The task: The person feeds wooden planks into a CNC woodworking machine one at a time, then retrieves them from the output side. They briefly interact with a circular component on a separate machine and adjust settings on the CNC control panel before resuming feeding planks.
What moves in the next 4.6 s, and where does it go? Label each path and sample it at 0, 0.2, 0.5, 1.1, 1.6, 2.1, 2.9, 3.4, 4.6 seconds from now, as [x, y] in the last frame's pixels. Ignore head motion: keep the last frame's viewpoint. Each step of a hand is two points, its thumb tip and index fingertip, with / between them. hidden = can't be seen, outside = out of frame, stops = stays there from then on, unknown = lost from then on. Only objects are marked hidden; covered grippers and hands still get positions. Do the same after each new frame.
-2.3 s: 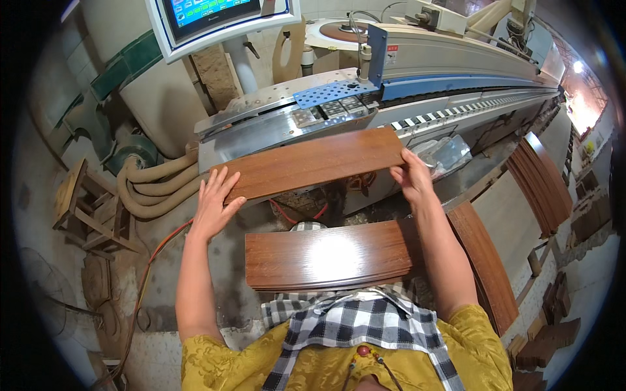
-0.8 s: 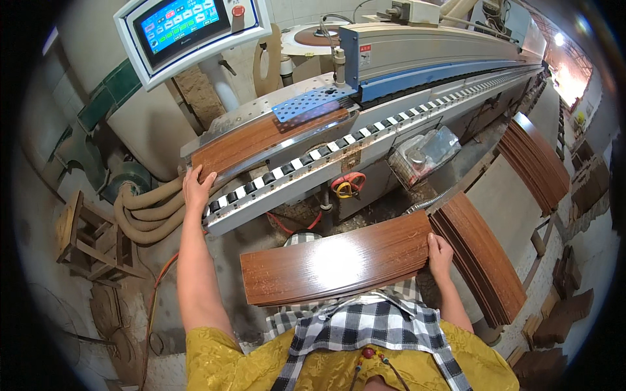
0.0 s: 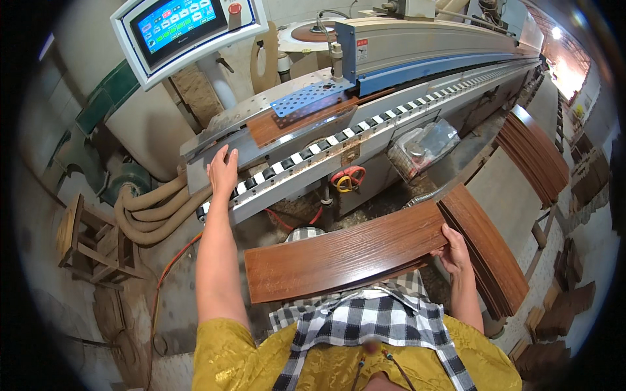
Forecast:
brown wooden plank: [350, 254] [354, 229] [330, 178] [258, 143] [260, 132] [263, 130] [261, 129] [263, 127] [302, 116]
brown wooden plank: hidden [329, 265] [329, 265] [329, 265] [337, 254] [350, 257] [354, 256] [354, 256] [373, 246]
left hand: [235, 151]/[227, 148] [226, 156]/[223, 149] [241, 204]/[228, 172] [221, 179]/[205, 166] [226, 167]/[205, 156] [218, 174]/[197, 167] [216, 175]/[199, 168] [214, 174]/[199, 168] [243, 155]/[223, 146]
right hand: [446, 225]/[434, 230] [456, 214]/[443, 217] [435, 182]/[420, 182] [380, 186]/[370, 183] [431, 231]/[431, 231] [439, 224]/[440, 232] [434, 224]/[429, 227] [436, 225]/[429, 226] [440, 225]/[432, 225]

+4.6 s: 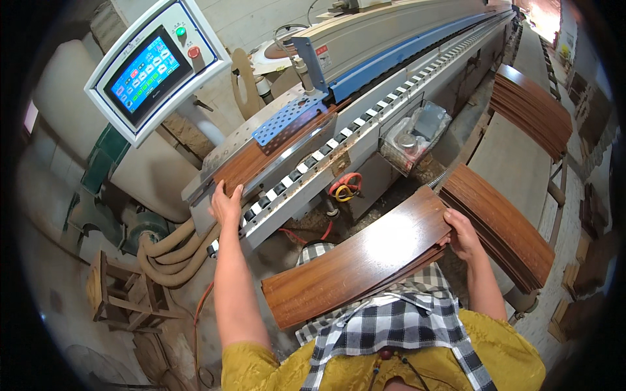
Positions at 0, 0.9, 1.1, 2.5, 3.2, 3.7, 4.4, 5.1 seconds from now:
brown wooden plank: [274, 144] [347, 99] [347, 99] hidden hidden hidden hidden hidden
brown wooden plank: [364, 258] [279, 179] [269, 174] [252, 157] [254, 160] [250, 161] [254, 160] [286, 137]
brown wooden plank: hidden [345, 273] [345, 273] [370, 257] [368, 264] stops
left hand: [240, 187]/[220, 182] [227, 228]/[215, 213] [221, 222]/[208, 211] [217, 204]/[202, 201] [209, 214]/[196, 211] [209, 215]/[197, 212] [212, 212]/[200, 209] [233, 187]/[214, 182]
right hand: [446, 214]/[438, 215] [370, 167]/[358, 167] [408, 184]/[405, 174] [444, 216]/[441, 223] [444, 227]/[438, 229] [446, 227]/[439, 229] [446, 227]/[439, 227] [453, 228]/[442, 228]

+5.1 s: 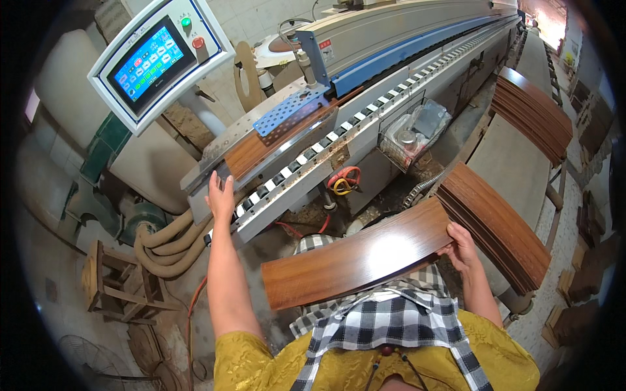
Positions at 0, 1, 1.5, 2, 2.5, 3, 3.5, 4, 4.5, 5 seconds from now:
brown wooden plank: [286, 129] [366, 87] hidden hidden hidden hidden hidden hidden hidden hidden
brown wooden plank: [362, 256] [269, 170] [250, 152] [250, 154] [250, 153] [250, 153] [250, 153] [250, 155] [257, 147] [287, 129]
brown wooden plank: hidden [348, 266] [353, 259] [354, 256] [357, 254] stops
left hand: [231, 178]/[213, 172] [222, 216]/[206, 202] [218, 195]/[201, 189] [217, 198]/[200, 192] [216, 199]/[194, 197] [213, 200]/[193, 198] [208, 203]/[192, 201] [204, 205]/[189, 202] [218, 194]/[199, 191] [225, 180]/[216, 169]
right hand: [450, 224]/[439, 224] [393, 186]/[387, 177] [436, 229]/[439, 223] [438, 218]/[443, 225] [439, 218]/[434, 221] [438, 220]/[432, 221] [437, 221]/[432, 222] [437, 221]/[432, 222] [436, 222]/[432, 223] [448, 223]/[438, 217]

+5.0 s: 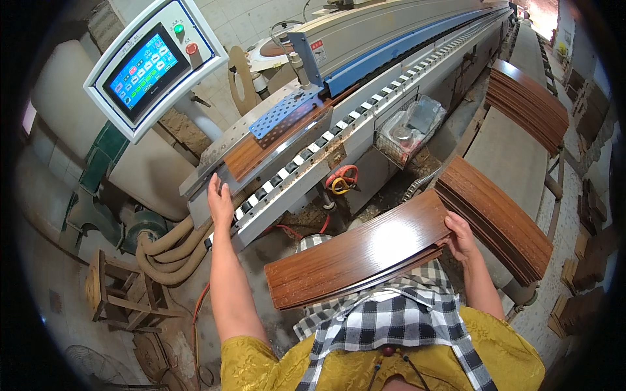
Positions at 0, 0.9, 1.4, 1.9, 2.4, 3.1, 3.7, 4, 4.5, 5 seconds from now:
brown wooden plank: [284, 131] [344, 96] hidden hidden hidden hidden hidden hidden hidden hidden
brown wooden plank: [362, 250] [278, 179] [248, 157] [248, 158] [247, 158] [248, 159] [247, 158] [247, 158] [265, 143] [291, 123]
brown wooden plank: hidden [350, 264] [350, 264] [354, 258] [355, 254] [355, 254] [357, 252] [357, 253] [358, 253] [359, 240]
left hand: [224, 184]/[215, 174] [228, 227]/[213, 209] [218, 202]/[200, 196] [215, 204]/[191, 204] [211, 207]/[191, 205] [209, 207]/[191, 206] [205, 211]/[188, 207] [205, 210]/[189, 206] [232, 187]/[210, 184] [216, 187]/[207, 180]
right hand: [448, 217]/[438, 212] [376, 165]/[363, 163] [444, 219]/[446, 209] [433, 223]/[439, 224] [436, 215]/[431, 214] [435, 218]/[430, 218] [435, 219]/[429, 219] [434, 219]/[430, 219] [435, 220]/[430, 220] [452, 214]/[442, 205]

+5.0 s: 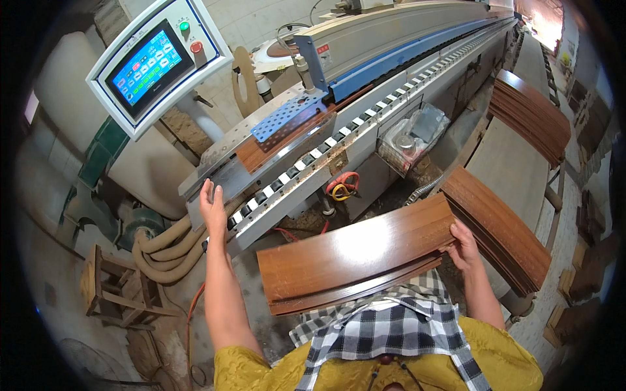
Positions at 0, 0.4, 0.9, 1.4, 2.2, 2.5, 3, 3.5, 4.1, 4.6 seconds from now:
brown wooden plank: [360, 248] [318, 194] [270, 175] [250, 156] [250, 158] [250, 160] [250, 159] [250, 158] [255, 153] [281, 138]
brown wooden plank: hidden [349, 272] [349, 272] [354, 270] [357, 265] stops
left hand: [217, 188]/[208, 180] [251, 234]/[237, 206] [222, 224]/[205, 208] [219, 199]/[199, 193] [209, 208]/[195, 203] [208, 209]/[195, 205] unknown
right hand: [453, 225]/[443, 215] [421, 183]/[409, 174] [377, 177]/[367, 173] [434, 245]/[439, 236] [434, 230]/[429, 231] [436, 231]/[431, 231] [435, 232]/[430, 232] [434, 231]/[429, 231] [434, 232]/[429, 232] [440, 232]/[431, 230]

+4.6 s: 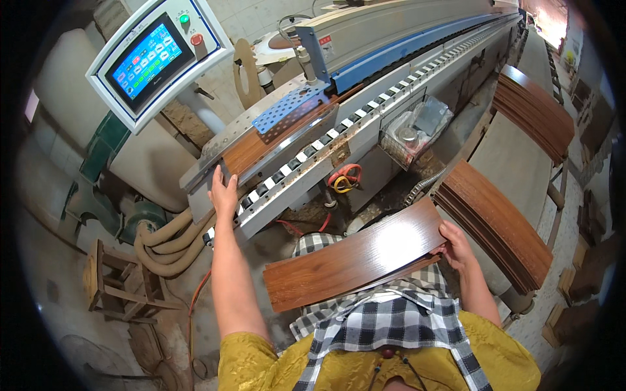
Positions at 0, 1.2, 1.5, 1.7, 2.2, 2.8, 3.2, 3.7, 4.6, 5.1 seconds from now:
brown wooden plank: [282, 130] [376, 76] hidden hidden hidden hidden hidden hidden hidden hidden
brown wooden plank: [360, 256] [261, 161] [251, 152] [251, 150] [252, 151] [251, 151] [251, 151] [251, 151] [256, 145] [286, 127]
left hand: [234, 176]/[218, 167] [220, 206]/[202, 197] [221, 190]/[201, 188] [220, 193]/[200, 189] [212, 198]/[194, 197] [209, 199]/[194, 198] [209, 199]/[195, 198] [209, 199]/[195, 198] [215, 194]/[197, 188] [231, 175]/[216, 167]
right hand: [442, 226]/[432, 224] [411, 189]/[403, 183] [442, 228]/[444, 220] [431, 232]/[435, 226] [437, 223]/[442, 227] [434, 222]/[430, 226] [433, 223]/[430, 227] [433, 223]/[429, 226] [432, 226]/[428, 227] [439, 226]/[429, 222]

